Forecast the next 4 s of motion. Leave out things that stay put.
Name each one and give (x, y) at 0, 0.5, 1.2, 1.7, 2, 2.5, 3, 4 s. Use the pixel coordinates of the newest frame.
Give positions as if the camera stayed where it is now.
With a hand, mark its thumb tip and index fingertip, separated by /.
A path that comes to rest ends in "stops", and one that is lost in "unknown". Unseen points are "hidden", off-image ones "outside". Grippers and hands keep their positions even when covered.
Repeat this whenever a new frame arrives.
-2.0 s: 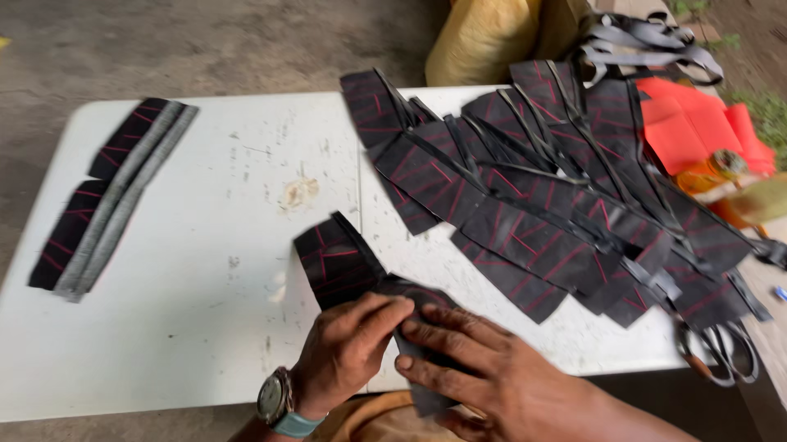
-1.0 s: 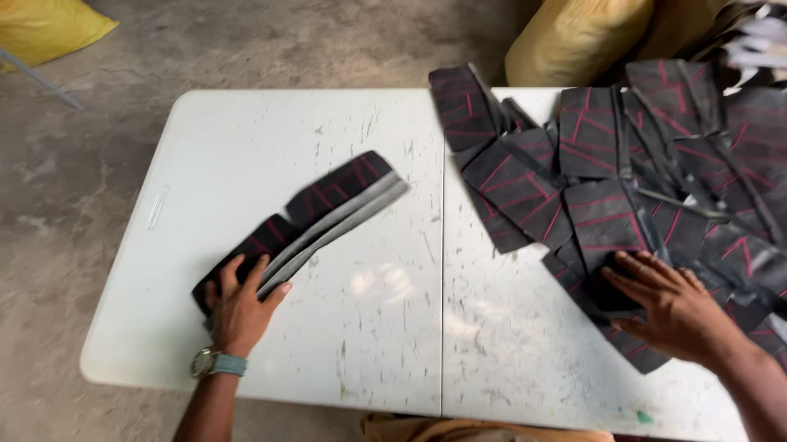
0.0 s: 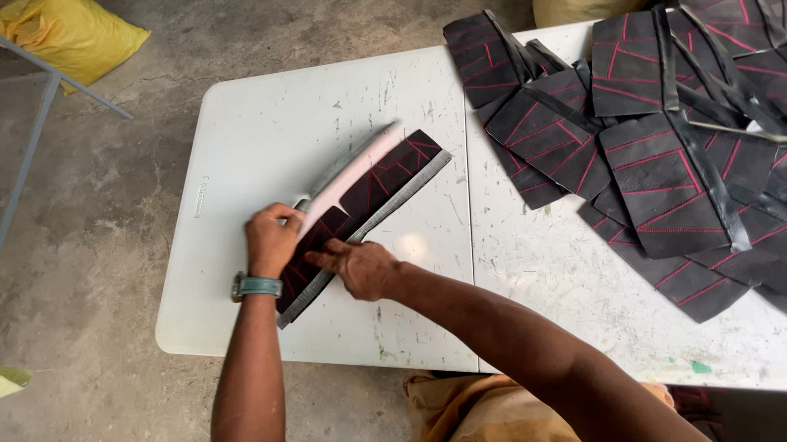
black red-stitched fabric strip with gray edging: (314, 205) (316, 211) (308, 234) stops
black red-stitched fabric strip with edge binding: (350, 223) (365, 230) (454, 299) (435, 330) (427, 322) (434, 324) stops
left hand: (300, 217)/(296, 217) (325, 209)/(318, 211) (442, 276)/(432, 279) (410, 312)/(403, 309) (538, 294)/(542, 269) (552, 277)/(546, 266) (544, 265)/(533, 265) (522, 268)/(509, 274)
right hand: (353, 274)/(309, 255) (363, 324)/(325, 315) (564, 296)/(562, 287) (574, 301)/(571, 285) (560, 335)/(556, 302) (559, 330)/(560, 292) (558, 330)/(558, 291) (556, 329)/(544, 277)

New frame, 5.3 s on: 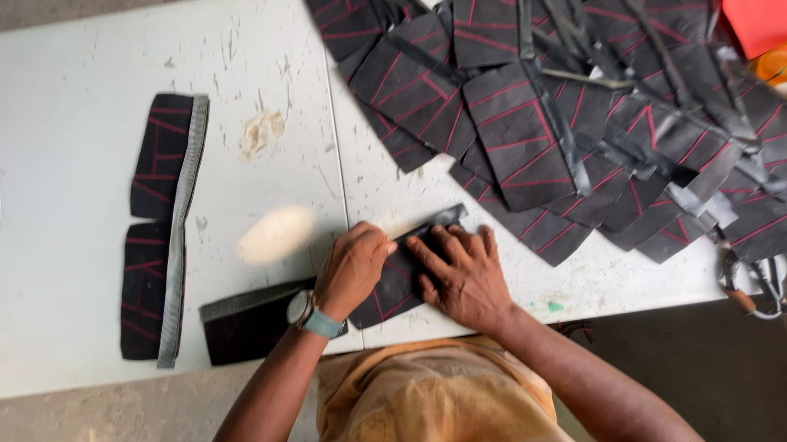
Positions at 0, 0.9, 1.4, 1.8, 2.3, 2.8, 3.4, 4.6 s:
black red-stitched fabric strip with edge binding: (339, 298) (358, 287) (352, 288) (349, 275) (361, 277) (389, 279) stops
left hand: (393, 243)/(384, 243) (390, 240)/(385, 245) (373, 248)/(368, 249) (369, 237)/(359, 243) (361, 241)/(351, 249) (374, 224)/(361, 237) (357, 247)/(352, 255) (367, 245)/(361, 248)
right hand: (422, 277)/(411, 239) (431, 270)/(422, 237) (416, 277)/(391, 242) (415, 272)/(390, 243) (407, 276)/(372, 246) (404, 296)/(392, 261) (398, 289)/(378, 259) (386, 313)/(374, 278)

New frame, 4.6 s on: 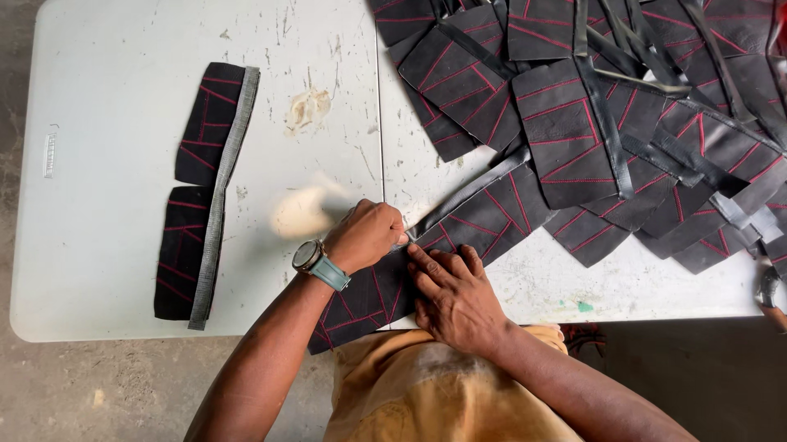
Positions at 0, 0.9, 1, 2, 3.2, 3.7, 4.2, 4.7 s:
black red-stitched fabric strip with edge binding: (421, 266) (426, 260) (423, 261) (444, 248) (436, 250) (438, 251) (438, 248) (445, 249)
left hand: (404, 231)/(397, 234) (387, 243)/(364, 240) (388, 241)/(365, 239) (379, 235)/(366, 240) (328, 249)/(320, 255) (321, 255)/(310, 250) (307, 256)/(294, 264) (317, 261)/(285, 277)
right hand: (419, 300)/(411, 264) (426, 281)/(409, 237) (427, 274)/(421, 231) (400, 291)/(387, 249) (384, 304)/(360, 265) (354, 297)/(332, 253) (362, 301)/(336, 268) (357, 300)/(331, 256)

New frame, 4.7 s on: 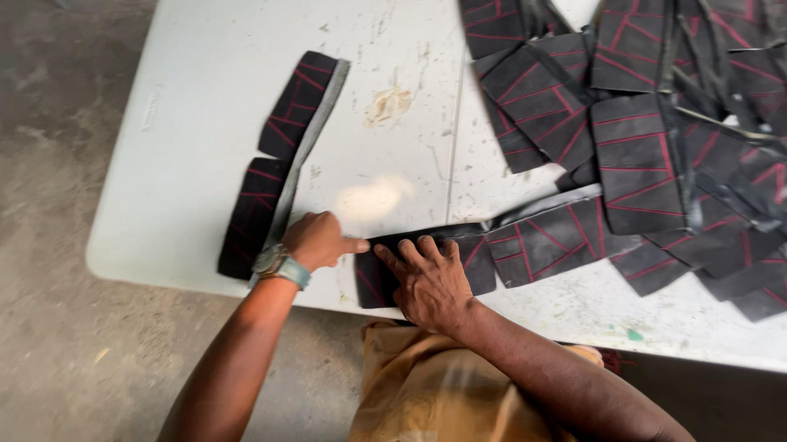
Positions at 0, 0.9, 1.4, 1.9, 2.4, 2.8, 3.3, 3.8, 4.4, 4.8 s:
black red-stitched fabric strip with edge binding: (491, 253) (457, 255) (453, 250) (464, 253) (476, 242) (467, 250) (464, 239) stops
left hand: (366, 248)/(334, 259) (459, 270)/(453, 239) (360, 265)/(343, 235) (368, 249)/(338, 224) (429, 183)/(410, 156) (462, 203)/(444, 165) (442, 212)/(404, 144) stops
right hand: (399, 290)/(380, 245) (466, 269)/(468, 231) (529, 237)/(529, 197) (541, 250)/(564, 213) (548, 290)/(570, 256) (521, 283)/(531, 257) (419, 168)/(420, 133) (446, 202)/(444, 164) (451, 215)/(449, 175) (482, 251)/(475, 212)

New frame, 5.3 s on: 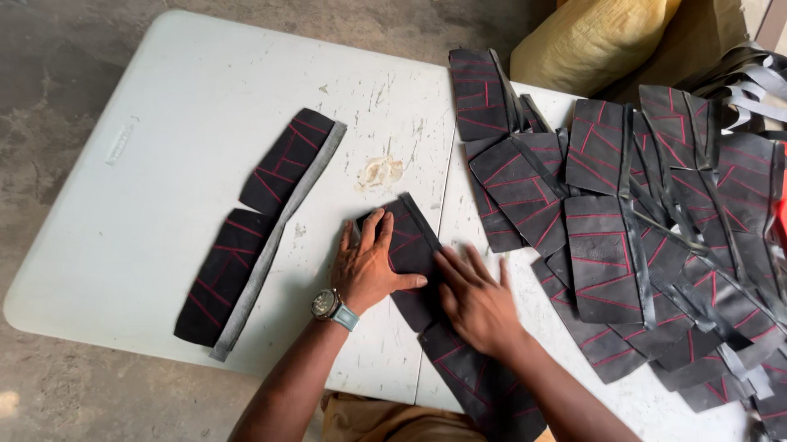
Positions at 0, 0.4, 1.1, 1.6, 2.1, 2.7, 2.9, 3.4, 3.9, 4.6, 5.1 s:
black red-stitched fabric strip with edge binding: (444, 319) (443, 315) (446, 312) (445, 317) (428, 274) (432, 267) (431, 263) (428, 263) (427, 266) stops
left hand: (424, 279)/(384, 209) (424, 283)/(388, 212) (425, 281)/(383, 209) (423, 283)/(383, 213) (458, 289)/(434, 229) (459, 323)/(444, 274) (463, 321)/(444, 274) (465, 325)/(442, 276) (463, 323)/(442, 277) (471, 336)/(443, 275) (467, 339)/(440, 279)
right hand: (448, 286)/(443, 250) (415, 199)/(413, 171) (452, 309)/(446, 267) (406, 234)/(401, 200) (499, 367)/(494, 324) (473, 316)/(466, 274) (486, 342)/(478, 296) (493, 319)/(495, 304) (489, 328)/(497, 327) (503, 348)/(513, 343) (449, 276)/(458, 268)

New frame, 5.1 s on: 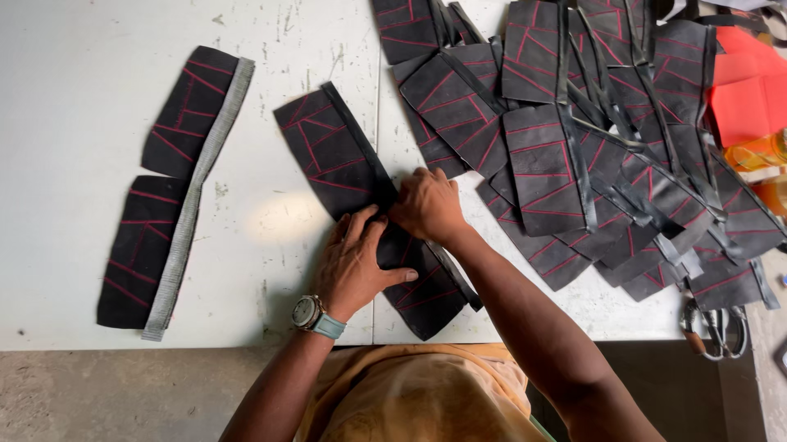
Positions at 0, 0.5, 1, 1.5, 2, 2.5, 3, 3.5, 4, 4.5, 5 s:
left hand: (412, 277)/(382, 221) (410, 275)/(379, 216) (410, 273)/(382, 215) (410, 272)/(381, 214) (411, 270)/(382, 212) (411, 271)/(380, 213) (410, 267)/(375, 209) (411, 261)/(376, 207) (418, 266)/(400, 209) (448, 292)/(427, 225) (450, 291)/(425, 225)
right hand: (397, 215)/(407, 205) (453, 295)/(471, 280) (450, 279)/(458, 276) (413, 226)/(422, 222) (458, 276)/(467, 274) (451, 275)/(462, 272) (461, 279)/(465, 275) (456, 258)/(458, 250) (384, 359)/(382, 336) (461, 243)/(467, 228) (460, 262)/(463, 256)

